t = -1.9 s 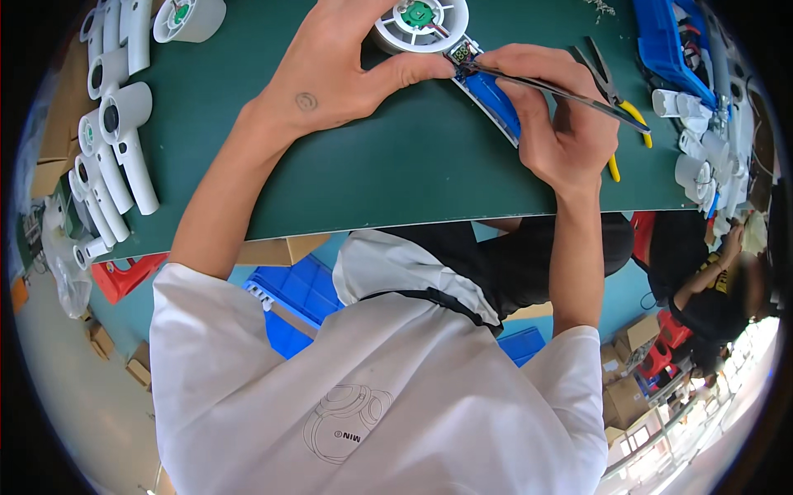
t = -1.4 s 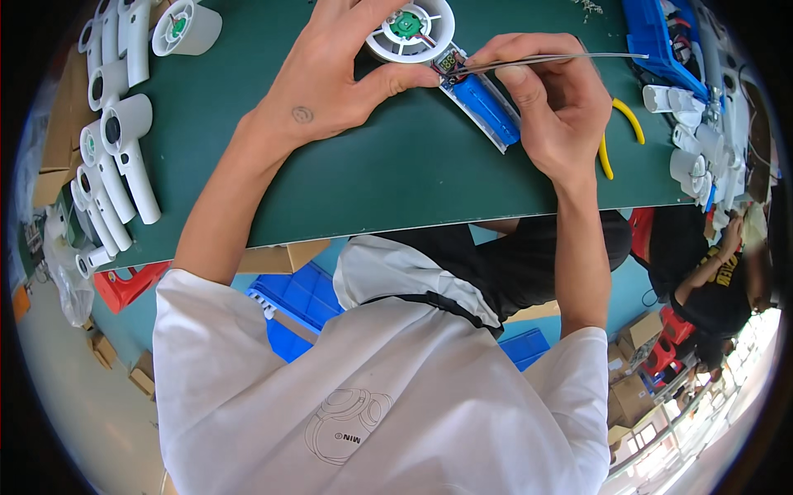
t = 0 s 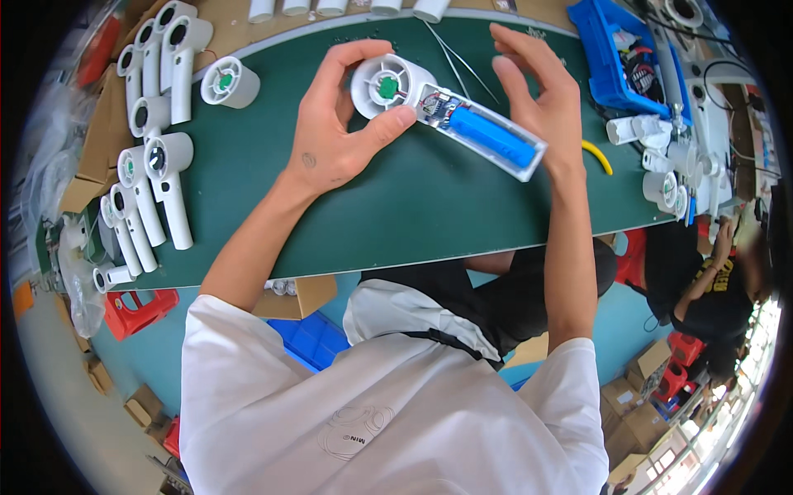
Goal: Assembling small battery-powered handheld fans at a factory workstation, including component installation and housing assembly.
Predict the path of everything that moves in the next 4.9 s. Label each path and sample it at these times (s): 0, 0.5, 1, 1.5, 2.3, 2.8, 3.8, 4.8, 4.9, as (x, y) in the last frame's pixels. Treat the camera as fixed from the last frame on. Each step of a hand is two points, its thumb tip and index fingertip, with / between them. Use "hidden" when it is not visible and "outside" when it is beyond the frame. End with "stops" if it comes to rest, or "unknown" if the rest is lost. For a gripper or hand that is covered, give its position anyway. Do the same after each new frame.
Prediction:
white fan body with blue battery: (449, 114) (465, 125) (477, 132) (488, 140) (493, 144) (493, 135) (484, 133) (465, 154) (455, 160)
white cylindrical motor housing: (385, 88) (415, 104) (407, 100) (396, 107) (391, 114) (394, 107) (384, 92) (374, 120) (375, 121)
left hand: (413, 118)/(392, 50) (418, 129)/(408, 58) (406, 129)/(408, 59) (400, 136)/(392, 53) (410, 146)/(387, 50) (403, 143)/(397, 50) (387, 127)/(388, 40) (389, 94)/(390, 113) (392, 88)/(393, 116)
right hand: (494, 67)/(498, 33) (440, 152)/(445, 80) (460, 142)/(458, 80) (448, 158)/(461, 80) (445, 164)/(458, 85) (450, 166)/(462, 88) (444, 153)/(461, 76) (468, 136)/(439, 115) (468, 140)/(429, 123)

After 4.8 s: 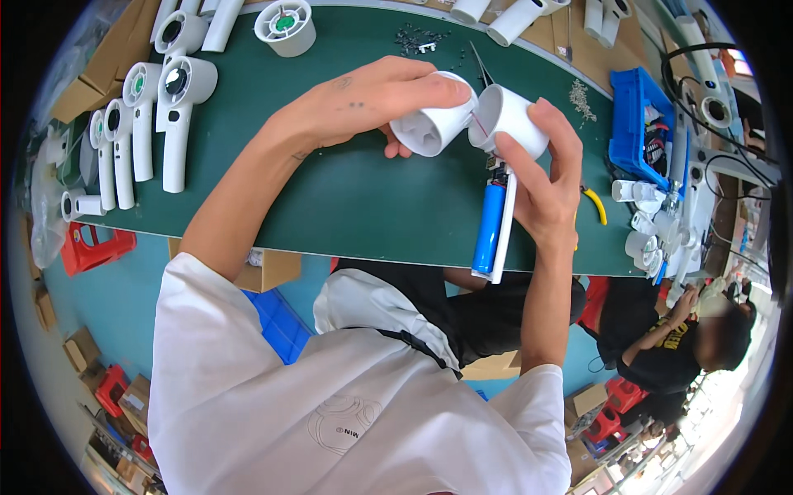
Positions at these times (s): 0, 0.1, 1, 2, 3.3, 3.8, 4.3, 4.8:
white fan body with blue battery: (502, 176) (489, 178) (514, 158) (509, 171) (452, 166) (450, 181) (458, 201) (458, 201)
white cylindrical motor housing: (434, 118) (434, 118) (444, 99) (456, 141) (486, 91) (469, 129) (480, 152) (477, 144)
metal pry tool: (569, 32) (569, 32) (569, 32) (569, 32) (569, 32) (569, 32) (569, 21) (612, 92)
left hand: (465, 100)/(445, 115) (470, 96)/(447, 118) (460, 102)/(450, 63) (450, 94)/(476, 129) (441, 118)/(494, 78) (435, 142)/(491, 100) (456, 179)/(494, 126) (462, 180)/(498, 129)
right hand: (503, 159)/(497, 135) (501, 162)/(484, 139) (504, 157)/(516, 122) (511, 159)/(558, 93) (455, 167)/(498, 144) (520, 190)/(543, 168) (558, 32)/(572, 35) (609, 93)/(593, 76)

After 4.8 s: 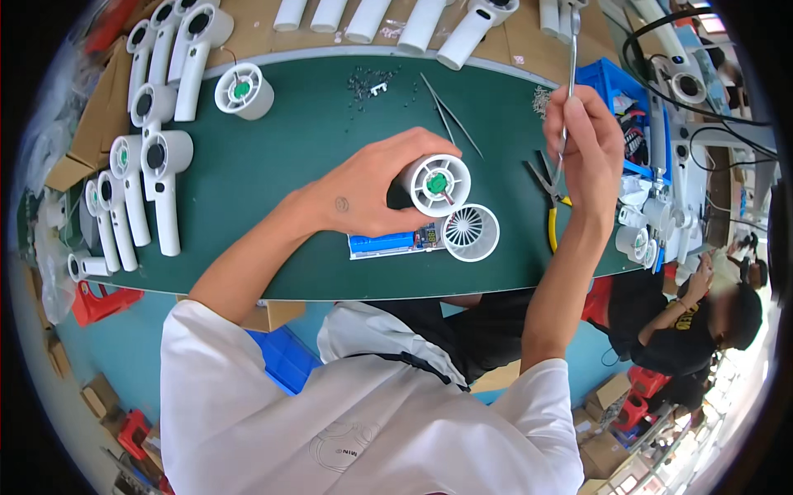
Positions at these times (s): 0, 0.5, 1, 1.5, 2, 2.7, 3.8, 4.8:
white cylindrical motor housing: (436, 183) (440, 186) (444, 188) (445, 193) (450, 196) (450, 181) stops
metal pry tool: (569, 99) (580, 177) (530, 197) (519, 188) (545, 180) (499, 100) stops
small white fan blade: hidden hidden hidden hidden hidden hidden (466, 102) (407, 79)
left hand: (430, 216)/(457, 162) (426, 216)/(462, 161) (432, 218)/(478, 156) (431, 219)/(467, 167) (435, 224)/(472, 166) (403, 172)/(438, 138) (456, 59)/(478, 81) (393, 76)/(401, 64)
right hand: (568, 99)/(550, 84) (621, 196)/(592, 158) (544, 225)/(529, 187) (481, 192)/(488, 171) (566, 191)/(538, 176) (541, 111)/(544, 117) (491, 118)/(492, 94) (612, 177)/(609, 161)

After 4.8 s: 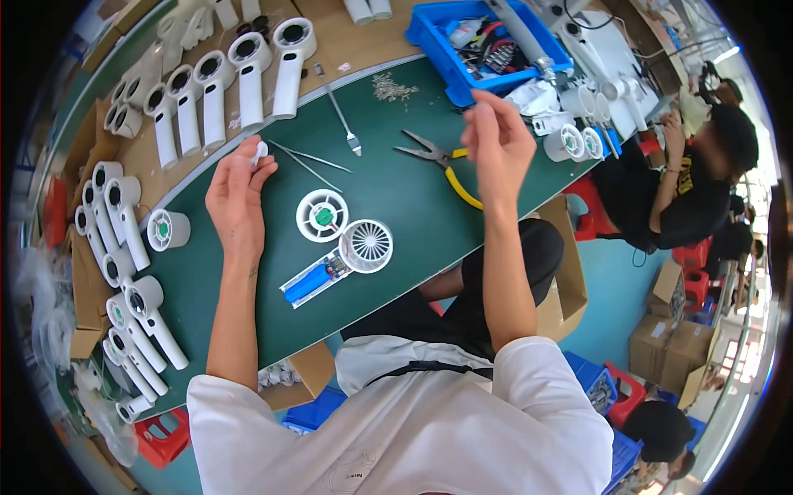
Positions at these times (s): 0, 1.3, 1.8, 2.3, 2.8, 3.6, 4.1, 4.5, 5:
small white fan blade: (259, 152) (388, 340) (380, 366) (373, 400) (350, 394) (319, 418) (327, 421) (327, 425) (330, 428)
small black snips: hidden (422, 318) (394, 348) (391, 366) (372, 373) (355, 407) (347, 417) (345, 426) (349, 428)
left hand: (245, 159)/(250, 143) (384, 349)/(381, 343) (390, 368)/(381, 357) (364, 403)/(366, 394) (354, 405)/(335, 408) (326, 428)/(298, 395) (330, 437)/(307, 396) (332, 440)/(309, 395) (331, 444)/(314, 396)
right hand: (483, 104)/(474, 92) (399, 344)/(404, 338) (386, 355)/(385, 351) (375, 379)/(371, 373) (358, 392)/(366, 390) (361, 404)/(328, 400) (352, 414)/(322, 417) (348, 425)/(323, 421) (352, 430)/(326, 429)

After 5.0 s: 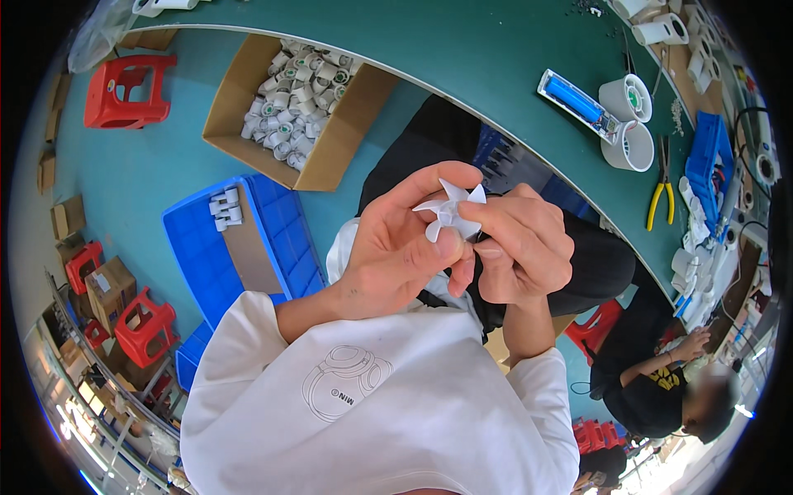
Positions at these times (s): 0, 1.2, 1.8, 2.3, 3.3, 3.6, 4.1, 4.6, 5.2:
small white fan blade: (451, 210) (380, 188) (361, 158) (401, 177) (411, 186) (385, 175) (326, 160) (351, 138) (358, 152)
small black snips: (482, 235) (418, 203) (430, 167) (434, 200) (445, 206) (421, 191) (376, 159) (404, 153) (433, 170)
left hand: (446, 229)/(465, 163) (380, 215)/(404, 146) (368, 187)/(362, 117) (394, 196)/(423, 141) (407, 210)/(437, 148) (379, 201)/(407, 138) (319, 177)/(327, 131) (362, 149)/(353, 111) (369, 181)/(360, 121)
right hand: (458, 242)/(466, 205) (411, 205)/(392, 190) (389, 174)/(389, 172) (424, 206)/(421, 159) (432, 210)/(425, 182) (415, 199)/(396, 179) (344, 160)/(347, 166) (382, 150)/(380, 157) (449, 187)/(441, 144)

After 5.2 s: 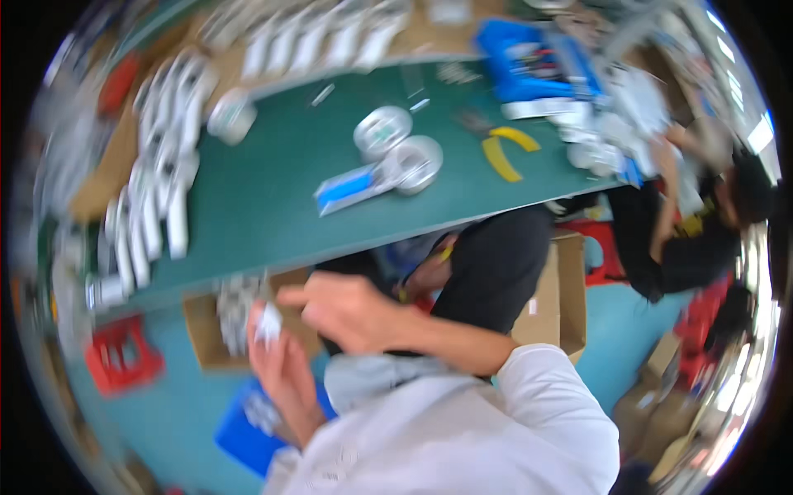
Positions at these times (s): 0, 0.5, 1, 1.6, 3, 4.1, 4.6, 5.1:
small white fan blade: (266, 323) (285, 313) (292, 318) (285, 318) (288, 319) (272, 325) (260, 326) (259, 320)
small black snips: (302, 309) (310, 315) (314, 320) (305, 325) (305, 328) (294, 326) (281, 291) (285, 313)
left hand: (280, 337)/(258, 302) (281, 330)/(284, 284) (283, 335)/(290, 290) (280, 336)/(286, 288) (284, 339)/(297, 286) (263, 342)/(272, 292) (256, 345)/(252, 299) (259, 338)/(253, 290)
right hand: (314, 313)/(291, 293) (317, 315)/(290, 297) (320, 327)/(285, 315) (306, 327)/(283, 309) (304, 334)/(287, 314) (294, 332)/(271, 323) (270, 315)/(274, 315) (284, 322)/(263, 299)

